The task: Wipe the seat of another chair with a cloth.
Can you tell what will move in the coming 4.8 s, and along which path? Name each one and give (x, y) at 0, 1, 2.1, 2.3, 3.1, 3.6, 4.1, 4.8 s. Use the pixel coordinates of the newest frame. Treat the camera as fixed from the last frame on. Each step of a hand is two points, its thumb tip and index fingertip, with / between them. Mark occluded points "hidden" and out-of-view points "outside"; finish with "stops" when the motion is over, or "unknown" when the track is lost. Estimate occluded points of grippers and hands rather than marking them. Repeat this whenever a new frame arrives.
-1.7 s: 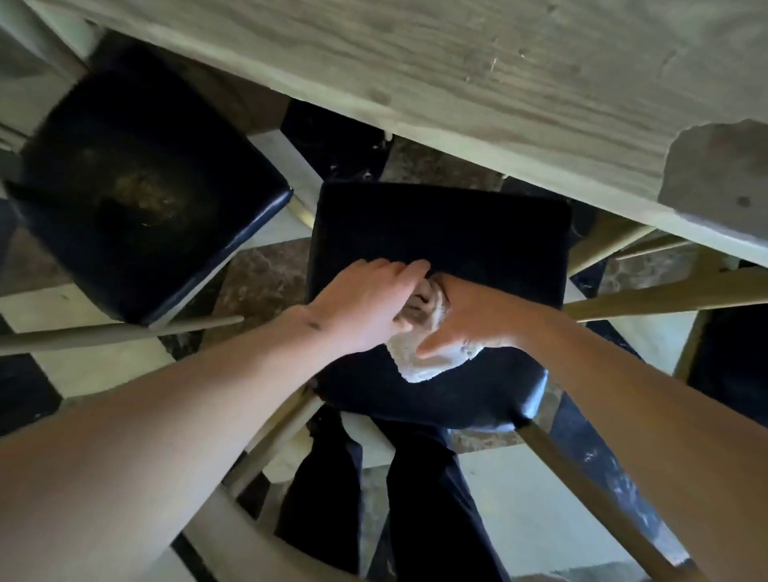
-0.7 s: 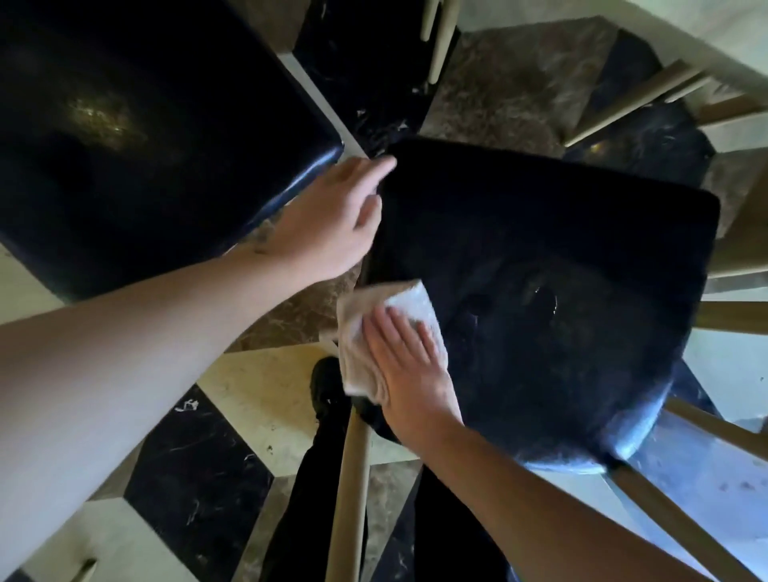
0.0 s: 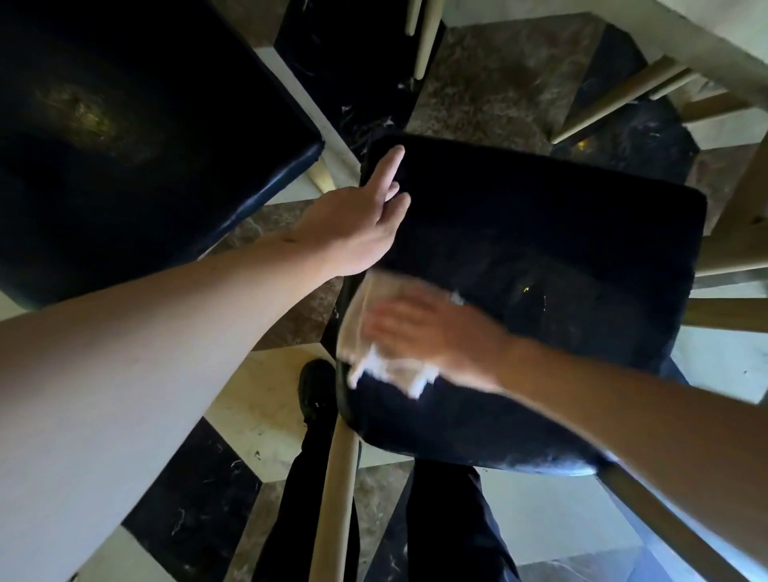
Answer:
white cloth: (394, 334) (459, 475) (502, 426) (582, 412) (507, 355) (530, 338) (549, 432) (607, 198)
left hand: (405, 190)/(396, 140) (397, 342)/(417, 203) (431, 405)/(467, 294) (435, 413)/(465, 295) (435, 410)/(458, 295) (436, 413)/(465, 295) (434, 415)/(471, 296) (438, 405)/(473, 300)
right hand: (423, 332)/(370, 320) (485, 470)/(437, 464) (472, 438)/(527, 424) (551, 414)/(613, 421) (491, 382)/(517, 331) (515, 370)/(541, 318) (521, 453)/(584, 434) (579, 227)/(629, 181)

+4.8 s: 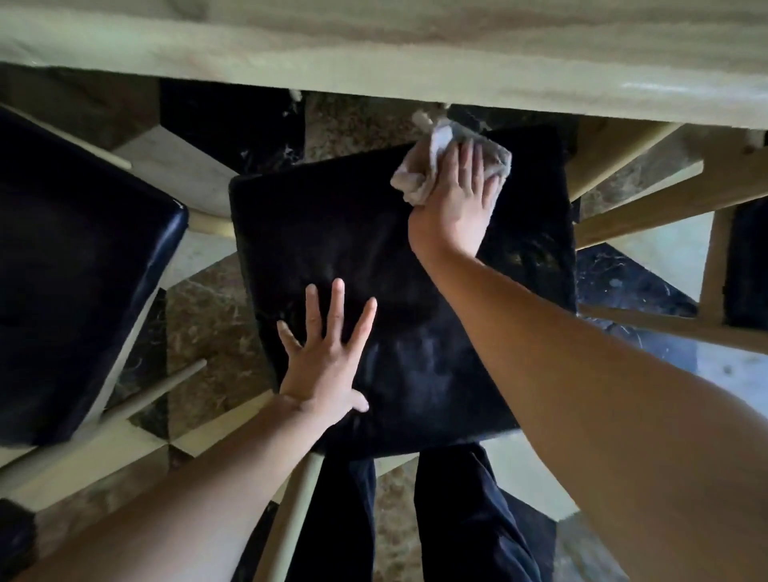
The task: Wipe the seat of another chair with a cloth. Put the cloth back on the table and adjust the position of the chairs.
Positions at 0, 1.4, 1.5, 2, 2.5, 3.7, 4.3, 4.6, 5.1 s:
white cloth: (449, 162) (513, 222) (490, 208) (455, 405) (439, 295) hidden hidden hidden hidden
left hand: (374, 402)/(369, 298) (334, 382)/(325, 268) (334, 384)/(319, 270) stops
right hand: (436, 197)/(461, 139) (507, 259)/(519, 195) (467, 239)/(505, 193) (516, 402)/(440, 389) (427, 333)/(460, 273) outside unknown

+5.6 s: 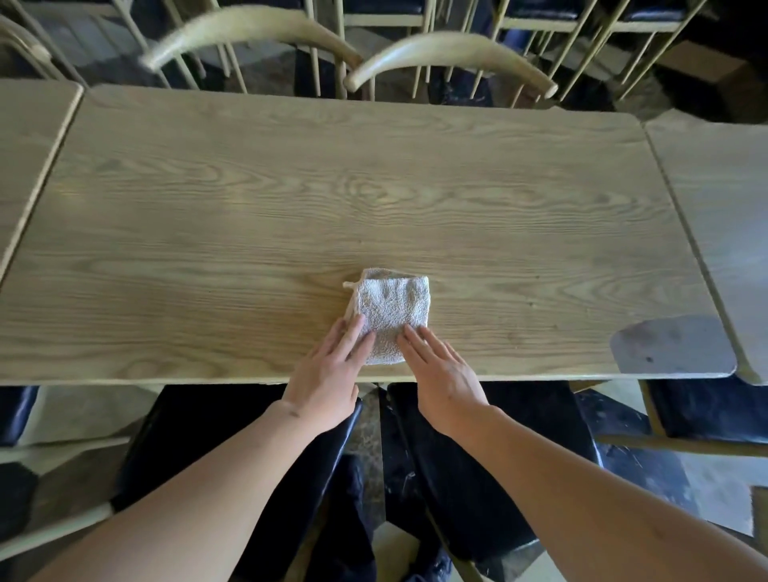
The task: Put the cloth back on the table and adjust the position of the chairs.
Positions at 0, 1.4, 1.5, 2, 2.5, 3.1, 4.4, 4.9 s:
wooden chair with black seat: (234, 468) (234, 468) (234, 468) hidden hidden hidden (237, 452) (247, 455)

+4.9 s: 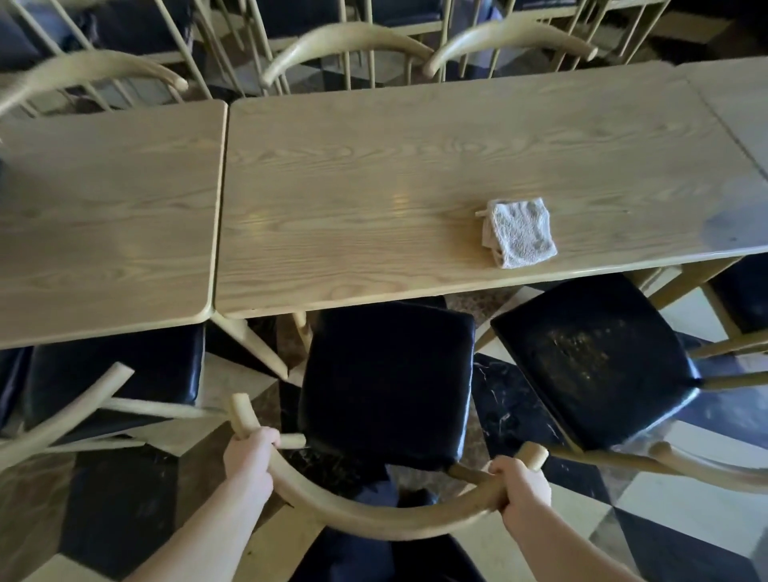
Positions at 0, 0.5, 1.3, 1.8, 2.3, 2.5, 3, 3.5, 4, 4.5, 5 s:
wooden chair with black seat: (598, 360) (598, 360) (598, 360) (598, 360) (598, 360) (608, 354) (605, 351) (603, 350) (587, 341) (578, 329) (573, 331)
wooden chair with black seat: (388, 384) (384, 347) (388, 338) (373, 338) (406, 335) stops
left hand: (281, 439)/(260, 439) (298, 384)/(284, 386) (308, 361)/(290, 372) (400, 378)/(363, 401) (671, 415)/(608, 416) (693, 424)/(642, 432) (711, 439)/(685, 459) (705, 438)/(687, 457) (630, 385)/(598, 393) (584, 344)/(558, 352) (570, 339)/(548, 347)
right hand: (491, 472)/(499, 471) (493, 372)/(502, 369) (493, 339)/(501, 337) (529, 345)/(541, 346) outside outside outside outside outside (759, 334)/(757, 335) (745, 336)/(746, 333)

